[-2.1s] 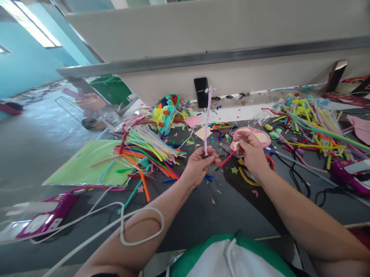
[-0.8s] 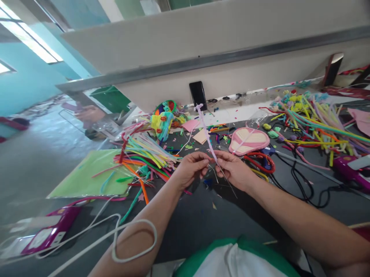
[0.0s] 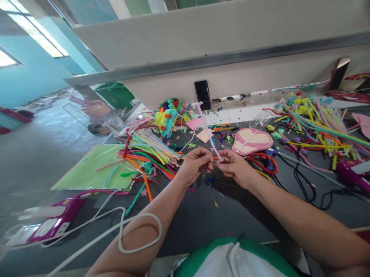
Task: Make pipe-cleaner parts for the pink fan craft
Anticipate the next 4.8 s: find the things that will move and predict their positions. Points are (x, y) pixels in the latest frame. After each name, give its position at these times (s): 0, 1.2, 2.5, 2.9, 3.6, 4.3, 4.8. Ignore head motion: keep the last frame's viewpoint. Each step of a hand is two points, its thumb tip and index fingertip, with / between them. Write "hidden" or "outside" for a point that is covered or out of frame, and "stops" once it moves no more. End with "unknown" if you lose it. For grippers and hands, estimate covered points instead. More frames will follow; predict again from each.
wire fan frame with lavender pipe cleaner: (208, 132) (216, 133) (219, 126) (216, 127) (216, 125) (210, 125) (206, 128)
left hand: (212, 156)/(210, 155) (213, 166)/(220, 167) (213, 157)/(211, 157) (215, 159)/(213, 162) (216, 162)/(216, 160) (214, 155)/(213, 157) (219, 158)/(219, 158)
right hand: (219, 167)/(219, 155) (219, 171)/(220, 153) (222, 161)/(222, 152) (222, 163)/(224, 151) (222, 161)/(225, 150) (223, 155)/(224, 151) (222, 155)/(226, 154)

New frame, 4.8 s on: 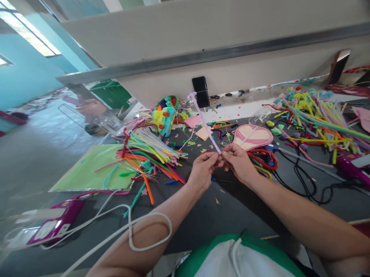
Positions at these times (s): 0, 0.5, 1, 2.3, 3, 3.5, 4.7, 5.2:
wire fan frame with lavender pipe cleaner: (205, 125) (205, 125) (212, 124) (211, 126) (217, 123) (212, 122) (214, 124) (207, 124)
left hand: (219, 155)/(220, 156) (221, 155)/(219, 156) (219, 156)/(217, 157) (223, 162)/(219, 158) (220, 157)/(221, 154) (212, 152)/(216, 153) (219, 157)/(218, 159) (218, 157)/(216, 159)
right hand: (222, 152)/(226, 151) (219, 155)/(223, 156) (219, 156)/(222, 158) (222, 157)/(223, 159) (222, 154)/(224, 157) (223, 154)/(224, 157) (220, 158)/(222, 160) (218, 161)/(221, 160)

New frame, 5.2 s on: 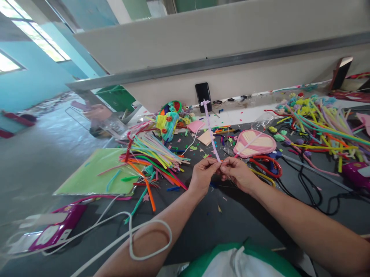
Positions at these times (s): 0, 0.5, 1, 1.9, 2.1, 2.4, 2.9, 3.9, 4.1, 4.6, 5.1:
wire fan frame with lavender pipe cleaner: (210, 131) (207, 131) (209, 131) (208, 138) (209, 134) (211, 131) (208, 145) (200, 159) (195, 158) (201, 164) (200, 166)
left hand: (220, 163)/(219, 165) (218, 161)/(218, 162) (220, 162)/(222, 164) (211, 158)/(215, 161) (206, 156)/(211, 158) (214, 160)/(215, 162) (219, 167)/(213, 175) (205, 139)/(215, 133) (201, 131)/(209, 121) (208, 145)/(212, 148) unknown
right hand: (221, 168)/(224, 167) (221, 163)/(224, 166) (223, 162)/(225, 161) (222, 166)/(225, 168) (223, 164)/(226, 166) (224, 162)/(227, 164) (223, 163)/(226, 165) (217, 172)/(221, 173) (217, 173)/(221, 174) stops

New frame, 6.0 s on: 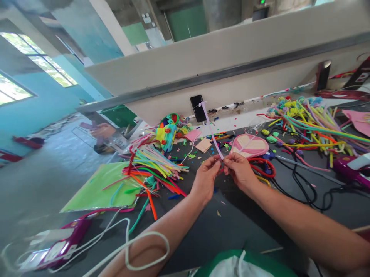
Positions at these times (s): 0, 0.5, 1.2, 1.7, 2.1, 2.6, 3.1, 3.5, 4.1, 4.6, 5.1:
wire fan frame with lavender pipe cleaner: (211, 131) (211, 131) (215, 132) (213, 133) (214, 132) (208, 133) (205, 131) (203, 135) (204, 132) stops

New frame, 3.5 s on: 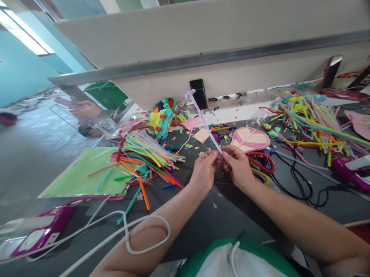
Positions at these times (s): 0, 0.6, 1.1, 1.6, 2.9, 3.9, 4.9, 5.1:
wire fan frame with lavender pipe cleaner: (205, 124) (206, 120) (208, 121) (210, 119) (208, 114) (211, 120) stops

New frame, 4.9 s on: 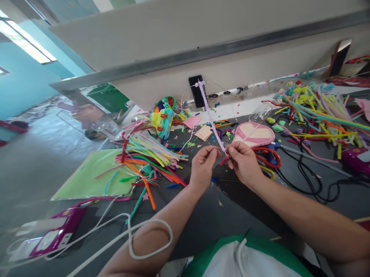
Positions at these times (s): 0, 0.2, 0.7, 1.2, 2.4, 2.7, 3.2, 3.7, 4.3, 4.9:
left hand: (216, 151)/(219, 149) (217, 151)/(218, 149) (217, 151)/(217, 151) (218, 152)/(217, 155) (224, 157)/(221, 152) (222, 156)/(220, 155) (222, 156)/(219, 151) (218, 152)/(217, 152) (220, 153)/(219, 153) (217, 150)/(215, 152)
right hand: (228, 148)/(229, 149) (228, 148)/(230, 150) (228, 149)/(229, 150) (227, 149)/(229, 151) (229, 148)/(230, 150) (227, 150)/(228, 151) (227, 150)/(228, 151) (228, 150)/(225, 149) (229, 148)/(232, 149) (222, 154)/(224, 154)

